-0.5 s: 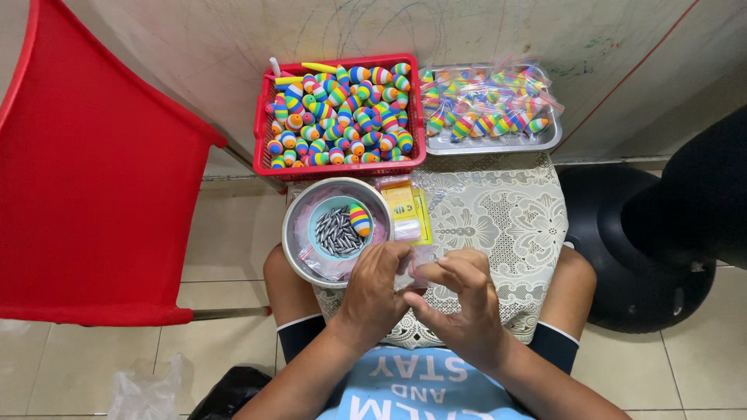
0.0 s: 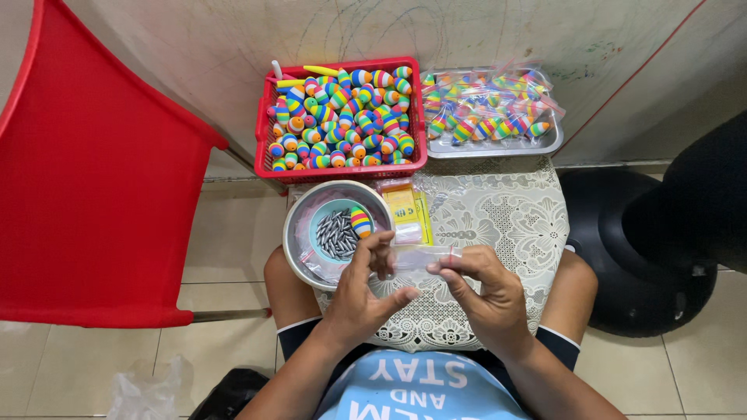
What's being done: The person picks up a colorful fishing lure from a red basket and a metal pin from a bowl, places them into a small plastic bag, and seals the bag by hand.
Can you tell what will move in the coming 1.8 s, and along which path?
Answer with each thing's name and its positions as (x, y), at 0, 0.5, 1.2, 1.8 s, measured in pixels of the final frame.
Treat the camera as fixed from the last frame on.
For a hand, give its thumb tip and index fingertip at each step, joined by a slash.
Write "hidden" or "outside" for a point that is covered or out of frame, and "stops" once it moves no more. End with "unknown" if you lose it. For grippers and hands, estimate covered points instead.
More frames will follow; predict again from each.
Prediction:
small clear plastic zip bag: (423, 258) (416, 266) stops
left hand: (416, 293)/(394, 236) (389, 263)/(399, 268) (385, 256)/(387, 261) (421, 290)/(387, 239)
right hand: (443, 277)/(439, 267) (435, 285)/(426, 276) (424, 294)/(417, 283) (431, 287)/(428, 274)

